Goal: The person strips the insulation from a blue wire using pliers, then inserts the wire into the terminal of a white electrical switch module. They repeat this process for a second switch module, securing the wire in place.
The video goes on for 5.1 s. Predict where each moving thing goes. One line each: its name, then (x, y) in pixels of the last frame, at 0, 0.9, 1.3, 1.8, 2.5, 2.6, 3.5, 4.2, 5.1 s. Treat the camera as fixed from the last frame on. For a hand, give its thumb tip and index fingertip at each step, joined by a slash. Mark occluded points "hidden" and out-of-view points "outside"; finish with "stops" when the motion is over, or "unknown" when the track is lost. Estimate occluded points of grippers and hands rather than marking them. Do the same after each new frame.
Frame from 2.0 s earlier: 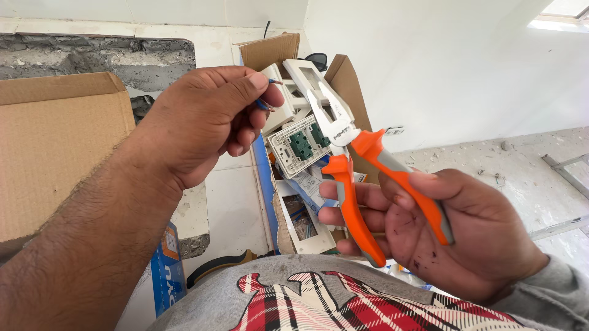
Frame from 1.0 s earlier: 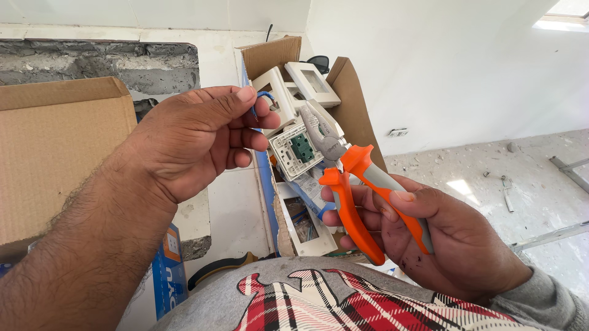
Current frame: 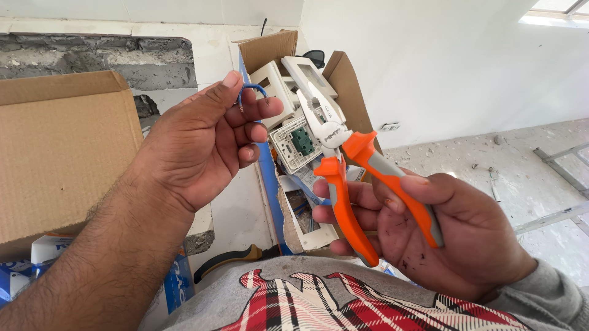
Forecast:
orange and grey pliers: (352, 158) (335, 161) (335, 166) (341, 158) (351, 166) (352, 167) (346, 172) (342, 190) (308, 205)
short blue wire: (248, 87) (256, 93) (261, 104) (265, 83) (277, 95) (279, 98) (280, 103) (274, 115) (302, 133)
left hand: (233, 75)/(246, 101) (253, 59)/(249, 98) (259, 70)/(258, 108) (278, 112)/(267, 87) (296, 119)/(281, 102) (296, 122)/(281, 107) (262, 110)/(260, 106) (254, 109)/(253, 113) (287, 132)/(287, 129)
right hand: (410, 175)/(342, 188) (388, 170)/(340, 157) (386, 180)/(326, 165) (390, 169)/(338, 157) (405, 176)/(347, 159) (406, 175)/(348, 157) (400, 182)/(335, 169) (392, 196)/(340, 187) (310, 187)/(324, 200)

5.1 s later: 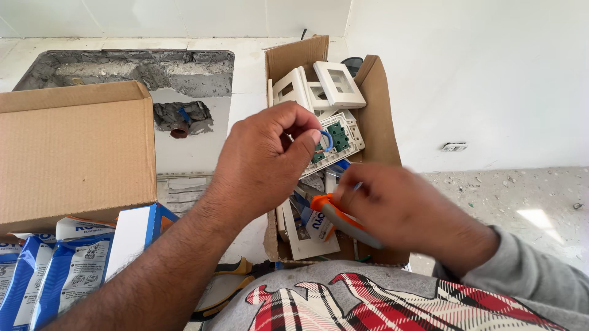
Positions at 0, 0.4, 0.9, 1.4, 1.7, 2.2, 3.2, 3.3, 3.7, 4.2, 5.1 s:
orange and grey pliers: (335, 210) (347, 207) stops
short blue wire: (329, 138) (369, 134) (396, 133) (401, 111) (381, 93) (364, 85) (354, 98) (355, 102) (366, 114) (372, 126) (370, 146)
white switch module with green terminals: (328, 143) (328, 143) (336, 144) (331, 104) (331, 120) (313, 115) (322, 119) (324, 119) (327, 129) (334, 136) (332, 148)
left hand: (314, 136)/(315, 134) (353, 138)/(351, 126) (330, 154)/(313, 144) (318, 112)/(327, 97) (308, 105)/(335, 96) (254, 45)/(329, 74) (276, 36)/(347, 78) (278, 36)/(351, 83) (286, 47)/(353, 88) (302, 61)/(352, 95) (314, 72)/(355, 112)
right hand: (339, 192)/(354, 206) (381, 137)/(367, 158) (406, 135)/(393, 162) (409, 114)/(391, 139) (392, 96)/(371, 123) (374, 88)/(363, 118) (354, 106)/(346, 128) (359, 107)/(348, 138) (369, 119)/(360, 149) (366, 136)/(372, 164) (363, 157)/(389, 190)

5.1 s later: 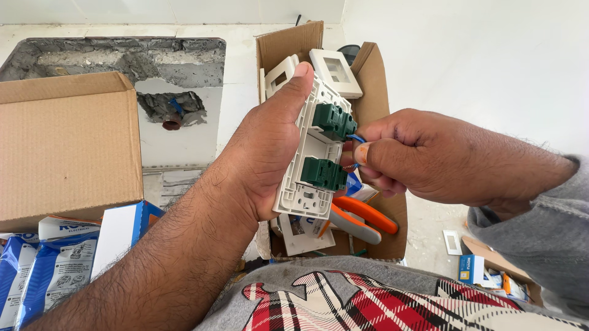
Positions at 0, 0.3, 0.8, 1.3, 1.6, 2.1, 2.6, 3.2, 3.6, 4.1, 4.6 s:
orange and grey pliers: (338, 208) (338, 208) (338, 208) (338, 208) (338, 208) (338, 208) (338, 208) (330, 196) (325, 196) (385, 112) (421, 90)
short blue wire: (361, 142) (355, 151) (347, 136) (351, 113) (373, 122) (373, 120) (365, 128) (294, 100) (291, 95) (276, 87) (306, 108)
white switch module with green terminals: (317, 147) (316, 152) (310, 139) (309, 114) (337, 132) (341, 135) (324, 135) (268, 126) (264, 122) (252, 118) (277, 137)
left hand: (300, 65)/(345, 106) (301, 73)/(339, 107) (288, 61)/(330, 94) (269, 28)/(336, 75) (308, 40)/(365, 62) (314, 58)/(351, 76) (279, 62)/(348, 96) (218, 71)/(287, 90) (210, 52)/(286, 76) (202, 59)/(275, 77) (236, 72)/(304, 100)
right hand: (354, 153)/(380, 186) (350, 161)/(374, 195) (335, 150)/(353, 186) (410, 58)/(362, 85) (390, 38)/(335, 59) (390, 41)/(340, 62) (403, 44)/(344, 68) (340, 213)/(347, 178) (326, 225)/(341, 190) (414, 131)/(379, 120) (413, 122)/(393, 93)

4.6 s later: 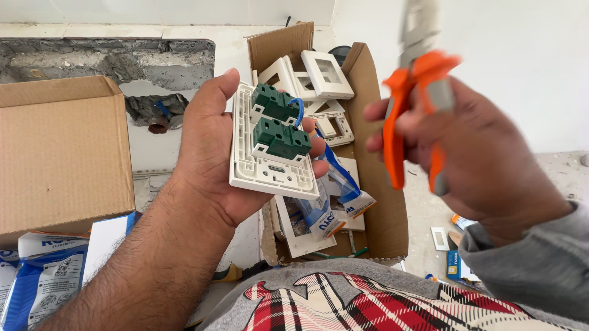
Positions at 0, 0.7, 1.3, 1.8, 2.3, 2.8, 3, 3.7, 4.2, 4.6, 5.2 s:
orange and grey pliers: (418, 90) (411, 81) (488, 67) (438, 104) (387, 132) (430, 93) (378, 141) (395, 83) (360, 82) (404, 72) (388, 119)
short blue wire: (301, 109) (320, 97) (318, 104) (313, 109) (320, 111) (330, 128) (325, 124) (338, 121) (346, 133) (304, 109) (303, 108)
white switch module with green terminals: (272, 138) (292, 128) (287, 129) (282, 133) (289, 133) (297, 147) (291, 134) (299, 126) (304, 129) (275, 124) (274, 126)
left hand: (230, 73)/(298, 100) (253, 72)/(316, 92) (253, 72)/(311, 95) (253, 69)/(310, 96) (263, 64)/(322, 88) (268, 74)/(316, 102) (261, 72)/(313, 98) (256, 42)/(316, 53) (271, 63)/(298, 35) (238, 52)/(289, 75) (239, 63)/(290, 86)
right hand: (408, 122)/(387, 94) (397, 117)/(399, 86) (406, 130)/(420, 113) (404, 149)/(407, 117) (383, 165)/(390, 140) (409, 136)/(416, 114) (382, 166)/(382, 140) (370, 120)/(367, 109) (355, 105)/(333, 105) (411, 104)/(387, 90) (390, 158)/(377, 131)

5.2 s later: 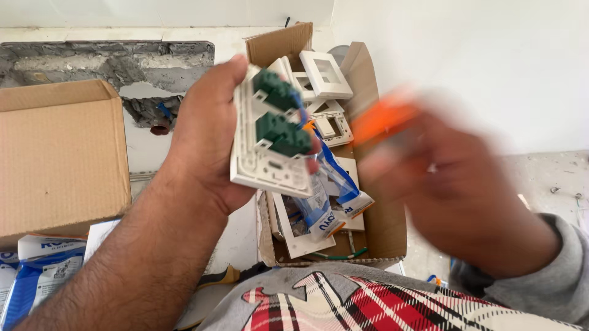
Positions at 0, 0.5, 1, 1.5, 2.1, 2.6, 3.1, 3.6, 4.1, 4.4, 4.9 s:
orange and grey pliers: (387, 120) (375, 132) (399, 98) (326, 177) (325, 191) stops
short blue wire: (301, 109) (297, 108) (286, 110) (291, 112) (300, 102) (308, 119) (306, 121) (321, 80) (322, 135) stops
white switch module with green terminals: (271, 127) (269, 128) (255, 130) (257, 115) (266, 119) (277, 125) (278, 122) (295, 109) (306, 156) (309, 160) (310, 164)
left hand: (237, 63)/(288, 87) (240, 65)/(294, 90) (230, 63)/(285, 84) (203, 37)/(269, 36) (221, 52)/(258, 22) (257, 84)/(258, 37) (250, 75)/(263, 27) (241, 58)/(261, 37) (311, 137)/(311, 91) (314, 139)/(313, 102) (306, 131)/(313, 108)
right hand: (389, 159)/(376, 132) (374, 164)/(370, 145) (372, 161)/(367, 134) (323, 187)/(336, 187) (310, 112)/(312, 102) (308, 102)/(309, 104) (310, 103)/(312, 106) (338, 99)/(296, 105) (337, 143)/(302, 132) (341, 140)/(302, 127) (336, 135)/(305, 136)

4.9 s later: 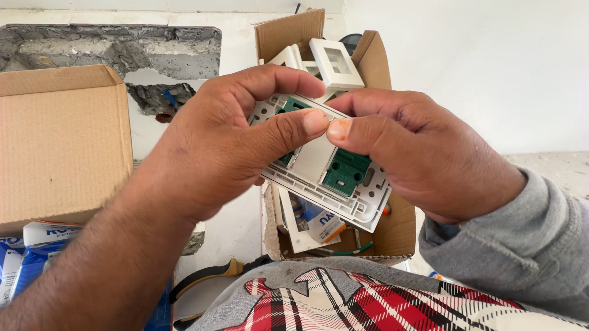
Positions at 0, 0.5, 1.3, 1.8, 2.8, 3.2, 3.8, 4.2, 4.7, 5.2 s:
short blue wire: (329, 123) (336, 125) (342, 118) (358, 93) (352, 122) (348, 108) (348, 119) (351, 123) (350, 139) (331, 157)
white switch module with green terminals: (315, 156) (326, 159) (320, 150) (327, 117) (322, 119) (319, 115) (322, 121) (324, 119) (317, 126) (300, 140)
left hand: (313, 122)/(319, 98) (314, 118)/(327, 99) (285, 96)/(323, 88) (302, 74)/(281, 41) (320, 88)/(279, 36) (315, 80)/(280, 33) (319, 92)/(290, 24) (321, 97)/(293, 24) (330, 86)/(278, 39) (323, 92)/(340, 92)
right hand: (343, 126)/(311, 128) (360, 117)/(319, 130) (351, 99)/(324, 124) (374, 86)/(327, 105) (362, 93)/(318, 92) (367, 85)/(322, 88) (363, 88)/(316, 88) (361, 93)/(331, 99) (361, 94)/(320, 107) (340, 105)/(294, 109)

